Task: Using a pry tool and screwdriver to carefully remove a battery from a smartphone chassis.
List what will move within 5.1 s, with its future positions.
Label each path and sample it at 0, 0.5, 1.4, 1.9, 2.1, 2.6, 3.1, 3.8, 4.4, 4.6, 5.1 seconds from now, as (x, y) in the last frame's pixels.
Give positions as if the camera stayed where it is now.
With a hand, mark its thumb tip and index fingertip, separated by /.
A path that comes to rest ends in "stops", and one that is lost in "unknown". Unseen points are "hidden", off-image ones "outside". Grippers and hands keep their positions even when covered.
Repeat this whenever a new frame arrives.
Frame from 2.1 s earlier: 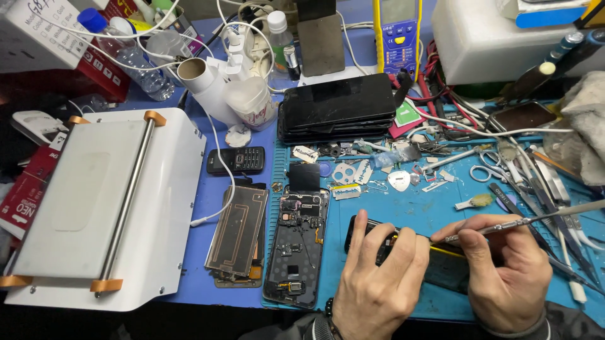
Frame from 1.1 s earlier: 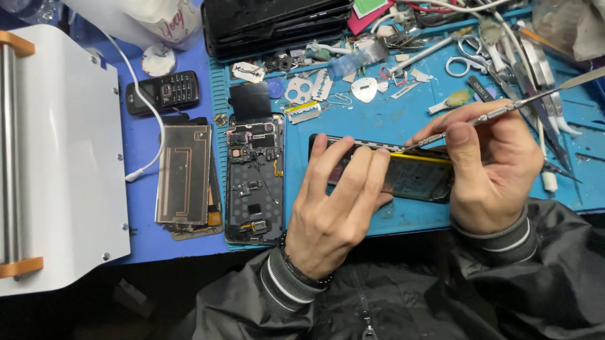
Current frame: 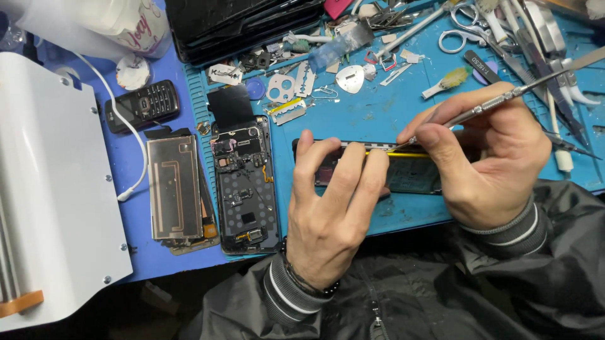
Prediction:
double-ended metal pry tool: (504, 98) (525, 96) (501, 57) (470, 74) (473, 79) (572, 88) (585, 143) (541, 94) (529, 144) (527, 142) (515, 128)
left hand: (383, 177)/(384, 148) (374, 182)/(378, 144) (374, 174)/(374, 138) (366, 175)/(371, 147) (369, 179)/(371, 149) (364, 175)/(366, 144) (367, 177)/(371, 141) (369, 173)/(368, 141) (366, 175)/(370, 143) (364, 176)/(368, 144) (364, 178)/(365, 146)
right hand: (419, 129)/(442, 116) (479, 111)/(499, 89) (413, 123)/(431, 97) (419, 136)/(427, 111) (422, 139)/(434, 113) (573, 63)/(549, 69) (497, 139)/(521, 123) (456, 127)/(486, 106) (459, 155)/(490, 138) (448, 161)/(475, 147) (435, 161)/(454, 149)

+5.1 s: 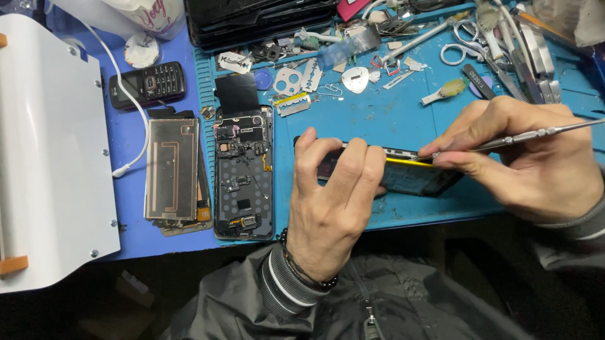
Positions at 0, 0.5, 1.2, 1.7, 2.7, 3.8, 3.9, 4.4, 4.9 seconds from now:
double-ended metal pry tool: (525, 137) (521, 118) (526, 134) (514, 162) (486, 116) (485, 116) (477, 115) (486, 116) (437, 97)
left hand: (375, 176)/(382, 144) (383, 178)/(392, 141) (378, 176)/(379, 147) (374, 174)/(376, 144) (367, 170)/(373, 148) (365, 169)/(373, 150) (365, 171)/(373, 147) (365, 175)/(373, 148) (371, 173)/(376, 152)
right hand: (444, 165)/(464, 153) (447, 150)/(472, 139) (449, 156)/(473, 149) (448, 175)/(479, 164) (414, 159)/(426, 159) (417, 159)/(427, 158) (416, 161)/(422, 157) (426, 152)/(426, 154) (417, 146)/(425, 136)

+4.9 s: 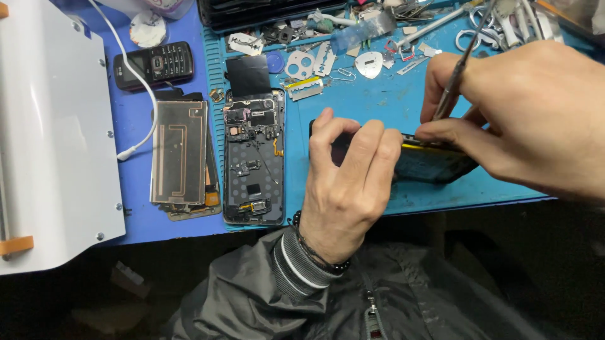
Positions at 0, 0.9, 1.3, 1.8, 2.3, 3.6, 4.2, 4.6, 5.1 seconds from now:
double-ended metal pry tool: (458, 76) (408, 82) (459, 83) (485, 58) (593, 155) (559, 97) (551, 108) (545, 122) (564, 137)
left hand: (388, 152)/(397, 129) (388, 157)/(399, 130) (388, 162)/(400, 130) (393, 165)/(402, 131) (395, 167)/(403, 131) (389, 160)/(400, 130) (391, 170)/(400, 133) (391, 164)/(398, 132) (396, 166)/(399, 135)
right hand: (434, 127)/(443, 116) (431, 134)/(444, 126) (446, 136)/(450, 122) (445, 117)/(455, 92) (530, 148)/(515, 168) (474, 141)/(471, 137) (465, 151)/(461, 143) (477, 152)/(482, 141) (474, 159)/(486, 144)

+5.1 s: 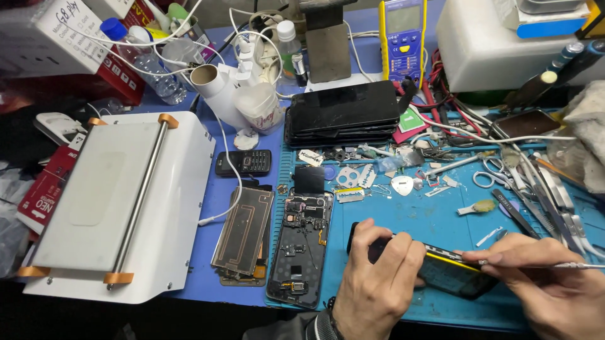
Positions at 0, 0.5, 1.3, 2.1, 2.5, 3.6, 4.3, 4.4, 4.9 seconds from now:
double-ended metal pry tool: (562, 266) (544, 248) (542, 243) (580, 273) (600, 310) (554, 254) (593, 282) (587, 278) (535, 238)
right hand: (492, 274)/(498, 261) (486, 267)/(490, 264) (494, 271)/(496, 259) (544, 277)/(531, 264) (530, 292)/(514, 291) (496, 274)/(487, 265) (540, 268)/(528, 267) (527, 269)/(527, 268) (481, 261)/(485, 254)

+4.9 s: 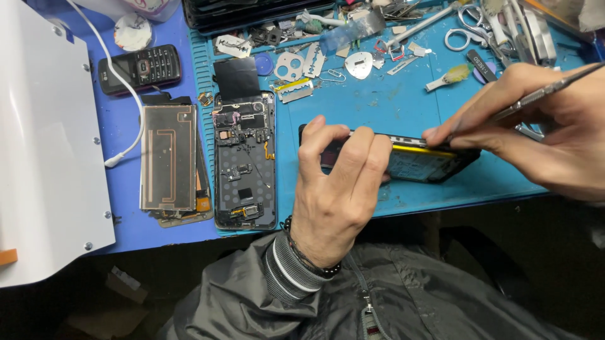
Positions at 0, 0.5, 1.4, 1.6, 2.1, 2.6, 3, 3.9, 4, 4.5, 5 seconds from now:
double-ended metal pry tool: (537, 95) (530, 102) (568, 122) (570, 124) (544, 112) (496, 92) (445, 72) (390, 115) (393, 113) (541, 68) (480, 135)
left hand: (381, 158)/(388, 132) (380, 160)/(387, 132) (373, 154)/(384, 131) (373, 156)/(384, 131) (370, 154)/(384, 134) (377, 154)/(387, 127) (390, 174)/(399, 130) (388, 160)/(390, 142) (388, 159)/(391, 140) (391, 163)/(397, 138) (391, 166)/(394, 138)
right hand: (460, 138)/(466, 129) (464, 141)/(460, 135) (480, 136)/(465, 146) (486, 130)/(471, 143) (466, 140)/(471, 134) (429, 139)/(437, 127) (419, 133)/(419, 113) (422, 145)/(418, 122) (421, 140)/(418, 124) (523, 96)/(516, 66) (483, 195)/(446, 184)

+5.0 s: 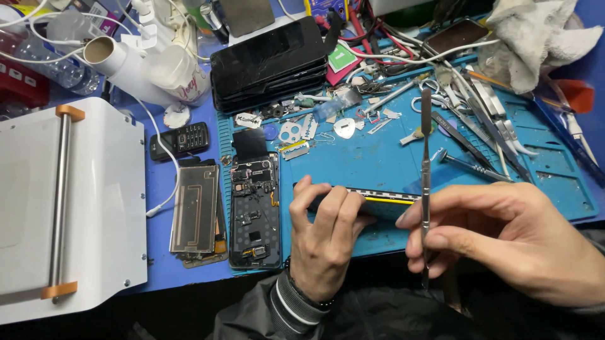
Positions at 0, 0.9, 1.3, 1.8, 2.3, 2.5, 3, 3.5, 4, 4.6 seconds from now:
double-ended metal pry tool: (425, 189) (521, 176) (512, 215) (506, 225) (470, 182) (453, 180) (438, 165) (436, 160) (443, 158) (440, 153)
left hand: (368, 215)/(362, 193) (359, 215)/(361, 197) (353, 213)/(360, 199) (356, 210)/(361, 197) (355, 209)/(360, 197) (355, 208)/(359, 197) (366, 219)/(350, 185) (354, 205)/(357, 187) (352, 207)/(358, 184) (362, 212)/(358, 181)
right hand: (434, 236)/(407, 228) (526, 152)/(499, 163) (452, 214)/(464, 201) (450, 228)/(458, 214) (411, 208)/(413, 199) (402, 210)/(406, 201) (390, 195)/(392, 186) (390, 190)/(392, 184) stops

